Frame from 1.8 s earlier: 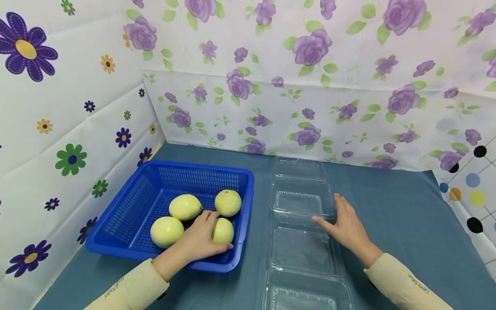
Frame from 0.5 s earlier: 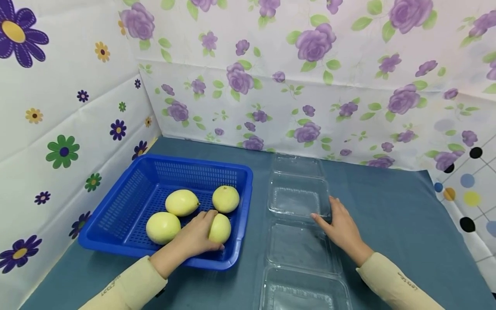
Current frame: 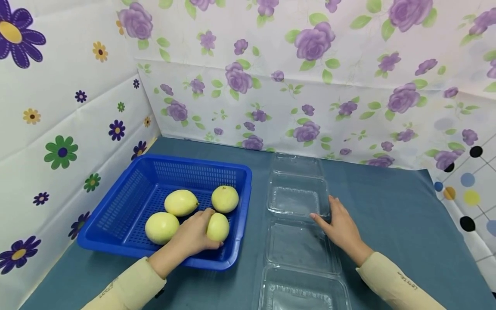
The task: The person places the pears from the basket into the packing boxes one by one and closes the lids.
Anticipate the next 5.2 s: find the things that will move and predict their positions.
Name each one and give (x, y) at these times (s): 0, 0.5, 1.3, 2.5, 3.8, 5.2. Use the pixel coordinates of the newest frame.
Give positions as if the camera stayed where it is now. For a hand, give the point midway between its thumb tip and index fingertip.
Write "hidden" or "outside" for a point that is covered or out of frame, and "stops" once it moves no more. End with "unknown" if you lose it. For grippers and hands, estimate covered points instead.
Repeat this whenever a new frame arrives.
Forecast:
pale yellow pear: (217, 227) (215, 224) (207, 214) (225, 201) (257, 193) (297, 182)
left hand: (217, 227) (214, 223) (207, 214) (225, 201) (255, 195) (294, 183)

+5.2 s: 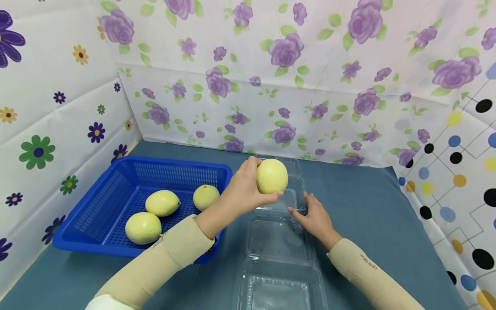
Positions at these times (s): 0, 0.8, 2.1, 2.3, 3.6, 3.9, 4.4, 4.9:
pale yellow pear: (272, 177) (282, 175) (290, 179) (291, 181) (291, 190) (290, 191) stops
left hand: (269, 177) (279, 175) (286, 178) (289, 181) (287, 186) (287, 187) (288, 187) (286, 180)

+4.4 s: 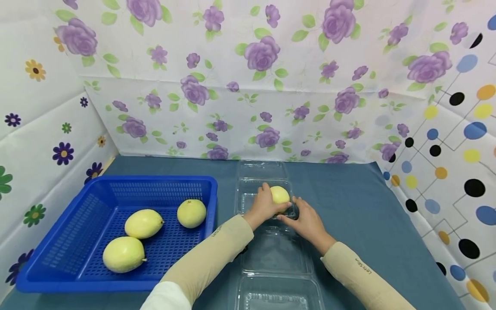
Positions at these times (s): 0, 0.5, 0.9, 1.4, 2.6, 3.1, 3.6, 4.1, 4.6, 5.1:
left hand: (275, 192) (272, 185) (273, 182) (273, 174) (266, 162) (251, 161) (235, 164) (224, 168) (216, 176) (207, 185)

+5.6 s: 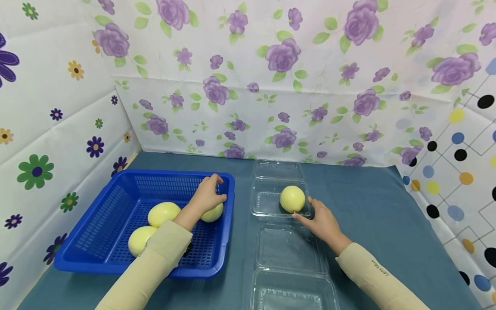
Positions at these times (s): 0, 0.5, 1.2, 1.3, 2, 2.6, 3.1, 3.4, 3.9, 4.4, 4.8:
pale yellow pear: (212, 210) (212, 210) (204, 207) (203, 207) (200, 205) (199, 206) (198, 206) (200, 200) (200, 184) (208, 179) (216, 175)
left hand: (223, 187) (223, 189) (216, 197) (215, 198) (201, 203) (198, 205) (197, 203) (198, 196) (198, 183) (206, 179) (215, 175)

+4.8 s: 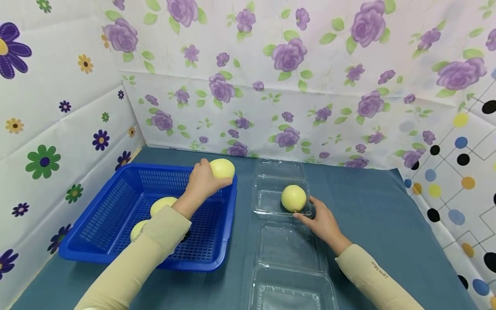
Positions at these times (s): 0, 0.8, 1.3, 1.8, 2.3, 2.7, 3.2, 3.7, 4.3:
pale yellow pear: (222, 171) (243, 172) (255, 176) (262, 181) (267, 187) (271, 191) (272, 194) (273, 198) (273, 200)
left hand: (218, 172) (239, 172) (251, 176) (258, 180) (263, 187) (266, 190) (269, 193) (269, 195) (267, 199)

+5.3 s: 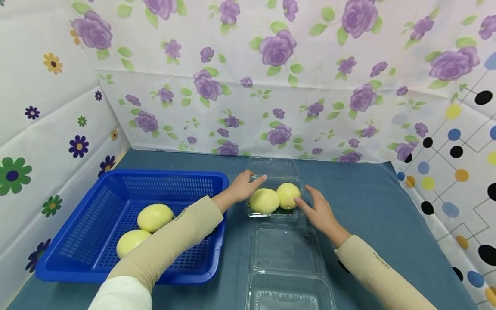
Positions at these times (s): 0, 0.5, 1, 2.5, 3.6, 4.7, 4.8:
left hand: (256, 174) (245, 166) (250, 163) (242, 159) (244, 158) unknown
right hand: (297, 190) (301, 174) (297, 171) (305, 167) (305, 166) unknown

